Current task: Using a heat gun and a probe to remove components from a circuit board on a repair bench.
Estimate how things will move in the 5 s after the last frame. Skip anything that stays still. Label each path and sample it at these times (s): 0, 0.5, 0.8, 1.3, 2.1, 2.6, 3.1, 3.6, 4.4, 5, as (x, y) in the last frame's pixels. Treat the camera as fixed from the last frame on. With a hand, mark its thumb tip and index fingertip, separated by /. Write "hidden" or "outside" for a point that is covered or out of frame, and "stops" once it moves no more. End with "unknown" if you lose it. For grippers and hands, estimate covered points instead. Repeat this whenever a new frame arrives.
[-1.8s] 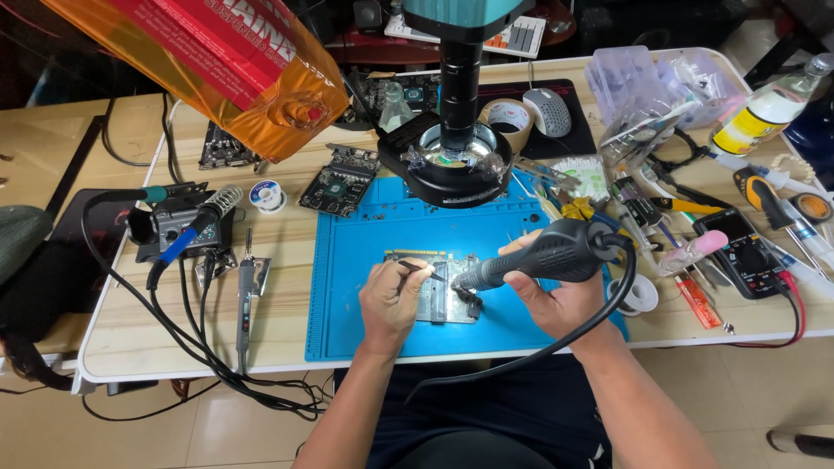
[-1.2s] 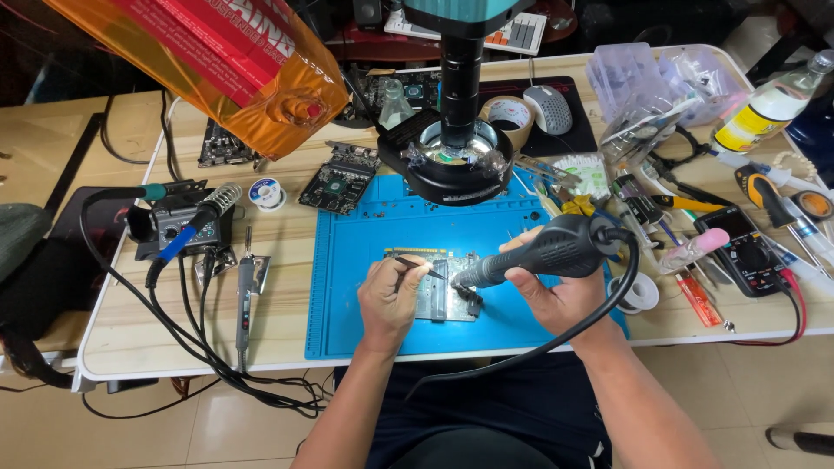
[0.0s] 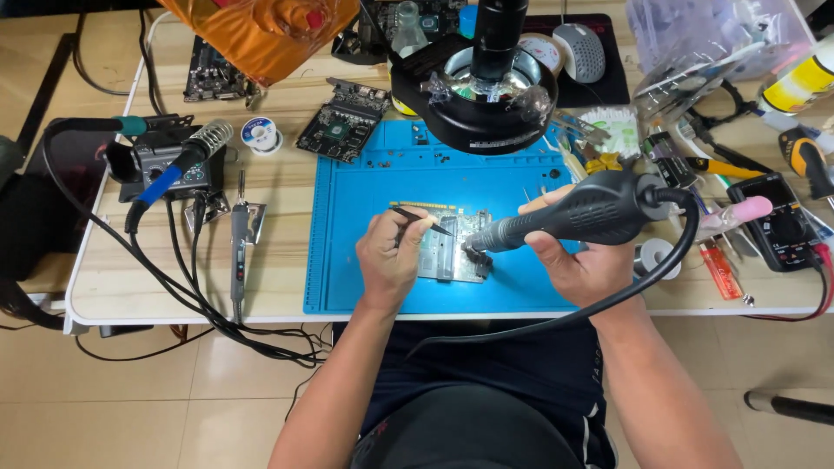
black hot air gun: (573, 216) (571, 221) (566, 223) (563, 225) (563, 227) (561, 229) (559, 225) (560, 221) (568, 217) (570, 209)

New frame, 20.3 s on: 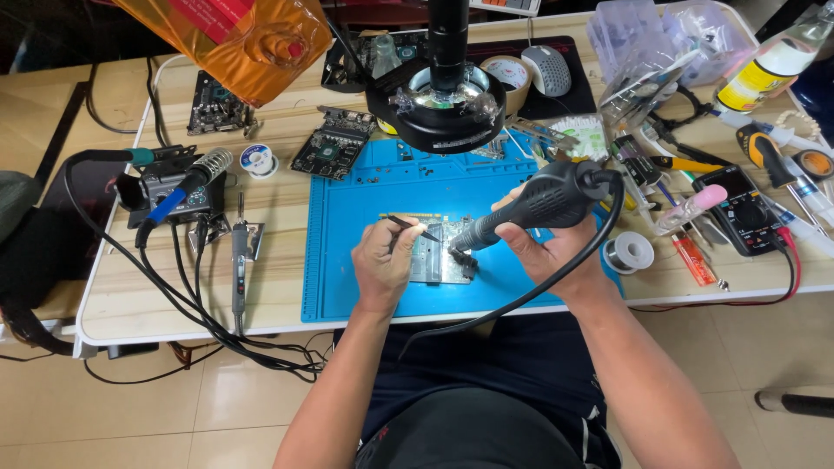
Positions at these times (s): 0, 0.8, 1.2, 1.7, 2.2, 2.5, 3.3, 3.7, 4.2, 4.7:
right hand: (495, 225)/(508, 196) (489, 222)/(501, 194) (486, 224)/(497, 198) (486, 229)/(499, 203) (486, 236)/(498, 209) (485, 238)/(496, 211) (489, 230)/(500, 204) (491, 226)/(503, 199) (495, 219)/(507, 190) (496, 216)/(509, 190)

